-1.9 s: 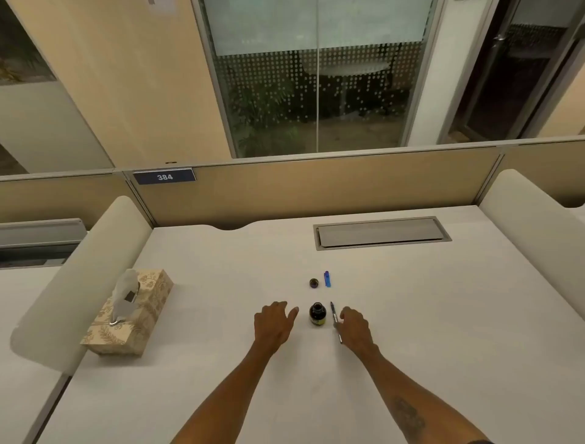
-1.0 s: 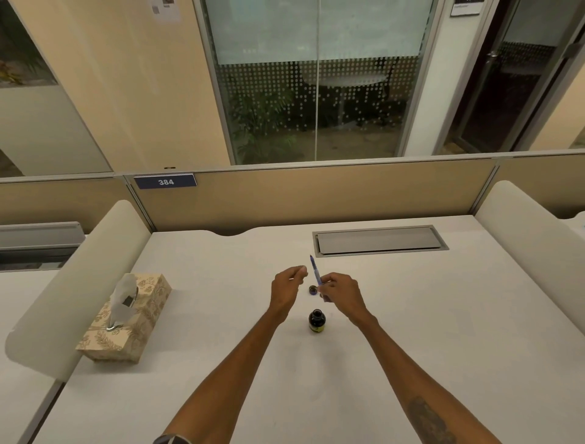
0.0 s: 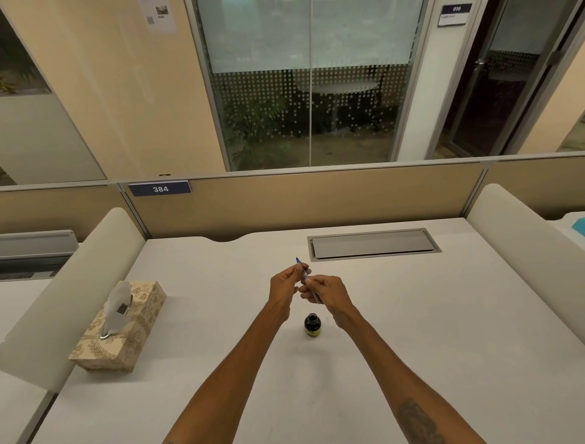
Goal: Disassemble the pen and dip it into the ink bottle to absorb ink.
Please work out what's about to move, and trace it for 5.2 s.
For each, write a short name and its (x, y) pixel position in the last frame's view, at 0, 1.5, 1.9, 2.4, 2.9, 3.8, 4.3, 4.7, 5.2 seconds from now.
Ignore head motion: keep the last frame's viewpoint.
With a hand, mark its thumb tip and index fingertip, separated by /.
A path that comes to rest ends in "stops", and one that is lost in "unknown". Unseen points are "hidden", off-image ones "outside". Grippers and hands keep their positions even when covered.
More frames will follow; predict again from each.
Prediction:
pen nib section with red-tipped ink converter: (302, 267) (301, 267) (301, 267) (298, 270) (305, 279) (327, 307) (321, 309) stops
silver and blue pen barrel: (313, 292) (315, 287) (318, 294) (325, 308) (335, 312) (355, 302) (341, 301) (328, 300) (328, 301)
left hand: (302, 267)/(309, 270) (298, 264)/(309, 268) (297, 265)/(309, 269) (288, 261)/(297, 262) (296, 275)/(304, 273) (289, 319)/(291, 314) (305, 321)/(303, 311) (315, 324)/(310, 308) (316, 317)/(314, 311)
right hand: (307, 282)/(303, 284) (310, 276)/(303, 278) (308, 278)/(304, 280) (319, 293)/(309, 298) (320, 291)/(316, 293) (343, 298)/(342, 304) (331, 300)/(332, 306) (322, 300)/(324, 304) (321, 302)/(323, 305)

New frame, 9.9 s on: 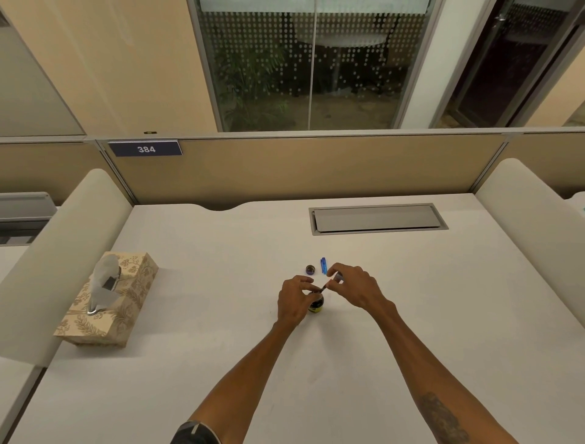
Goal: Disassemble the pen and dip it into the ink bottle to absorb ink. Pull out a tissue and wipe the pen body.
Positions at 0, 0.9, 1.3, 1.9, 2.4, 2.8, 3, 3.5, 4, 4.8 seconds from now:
pen nib section with red-tipped ink converter: (323, 288) (322, 288) (325, 285) (328, 284) (329, 286) (333, 287) (332, 286) (329, 271) (319, 274) (275, 285)
silver and blue pen barrel: (339, 276) (336, 278) (338, 274) (343, 273) (347, 276) (356, 279) (369, 284) (366, 304) (355, 309) (324, 286)
left hand: (320, 294)/(317, 289) (320, 294)/(317, 288) (307, 287)/(306, 280) (296, 291)/(297, 286) (299, 292)/(300, 287) (299, 294)/(300, 289) (298, 291)/(299, 288) (316, 283)/(316, 279) (315, 271)/(317, 267) (270, 275)/(273, 272)
right hand: (327, 280)/(331, 277) (328, 280)/(329, 281) (332, 275)/(332, 277) (338, 273)/(338, 276) (340, 275)/(339, 279) (349, 279)/(346, 283) (359, 282)/(352, 284) (351, 281)/(347, 280) (339, 287)/(334, 286) (310, 270)/(302, 272)

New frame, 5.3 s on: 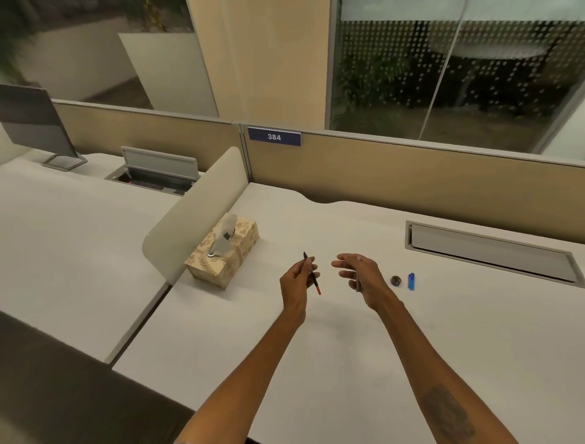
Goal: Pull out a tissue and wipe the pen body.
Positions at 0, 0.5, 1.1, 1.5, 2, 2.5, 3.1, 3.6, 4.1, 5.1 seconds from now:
pen nib section with red-tipped ink converter: (313, 274) (254, 271) (222, 269) (222, 272) (222, 272) (224, 272) (223, 273) (224, 271) (276, 246) (358, 262)
silver and blue pen barrel: (357, 279) (290, 244) (236, 230) (230, 231) (223, 233) (228, 231) (242, 206) (267, 201) (320, 211) (395, 252)
white tissue: (224, 233) (224, 233) (224, 233) (221, 233) (218, 239) (219, 237) (224, 223) (237, 217) (288, 216) (365, 251)
left hand: (307, 262)/(311, 260) (249, 261)/(254, 260) (216, 258)/(218, 257) (214, 260)/(216, 261) (215, 261)/(216, 260) (216, 260)/(217, 261) (220, 260)/(219, 261) (220, 259)/(219, 261) (278, 233)/(277, 229) (361, 249)/(360, 238)
right hand: (344, 256)/(336, 258) (282, 243)/(275, 246) (216, 246)/(231, 208) (218, 239)/(221, 216) (215, 240)/(217, 232) (227, 233)/(222, 231) (234, 206)/(234, 205) (257, 200)/(259, 195) (301, 206)/(302, 199) (380, 242)/(374, 234)

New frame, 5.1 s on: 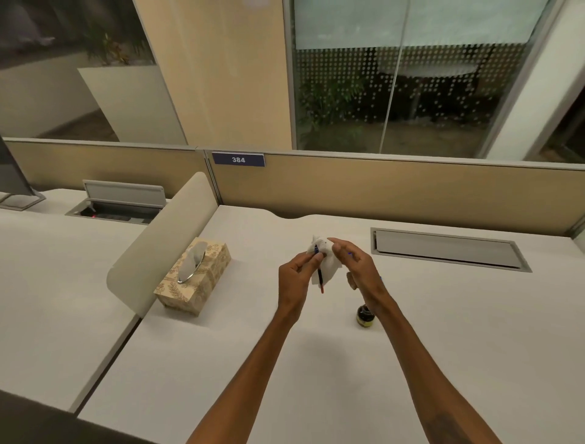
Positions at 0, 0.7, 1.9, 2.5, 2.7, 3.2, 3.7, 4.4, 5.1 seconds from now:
pen nib section with red-tipped ink converter: (319, 270) (341, 244) (353, 257) (359, 255) (366, 257) (370, 261) stops
silver and blue pen barrel: (352, 257) (378, 253) hidden (393, 244) (399, 240) (406, 246) (406, 240) (410, 243) (410, 243)
white tissue: (326, 259) (352, 261) (368, 261) (373, 257) (380, 252) (390, 262) (385, 253) stops
left hand: (320, 258)/(319, 248) (343, 248)/(339, 242) (360, 248)/(354, 241) (368, 246)/(364, 240) (372, 244)/(370, 236) (379, 246)/(383, 252) (378, 243)/(382, 240) (381, 245)/(386, 247) (385, 245)/(380, 240)
right hand: (337, 249)/(331, 243) (362, 246)/(364, 243) (378, 242)/(365, 243) (380, 237)/(371, 234) (382, 232)/(376, 229) (386, 239)/(371, 233) (386, 233)/(374, 227) (390, 235)/(383, 235) (387, 235)/(381, 236)

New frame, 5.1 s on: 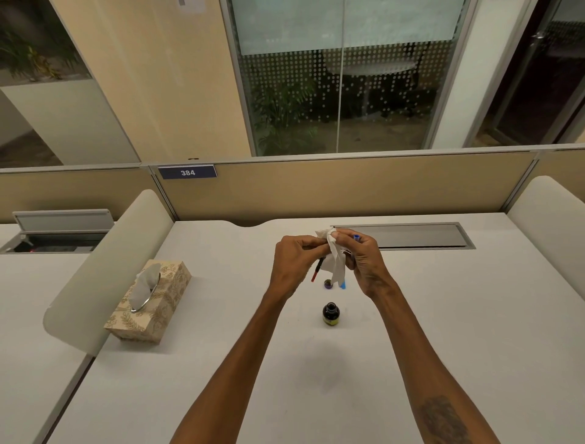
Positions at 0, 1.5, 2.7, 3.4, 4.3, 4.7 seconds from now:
pen nib section with red-tipped ink converter: (321, 261) (307, 248) (316, 247) (325, 253) stops
silver and blue pen barrel: (356, 239) (360, 238) (366, 239) (363, 235) (372, 236) (367, 239)
white tissue: (335, 255) (335, 257) (329, 244) (338, 254) (347, 248) (346, 252)
left hand: (331, 245)/(328, 240) (316, 236)/(307, 236) (324, 237)/(318, 235) (336, 244)/(331, 241) (339, 239)/(334, 232) (340, 243)/(331, 242)
right hand: (334, 234)/(329, 236) (337, 235)/(326, 238) (341, 225)/(333, 228) (335, 233)/(327, 230) (347, 230)/(341, 225) (342, 233)/(336, 228)

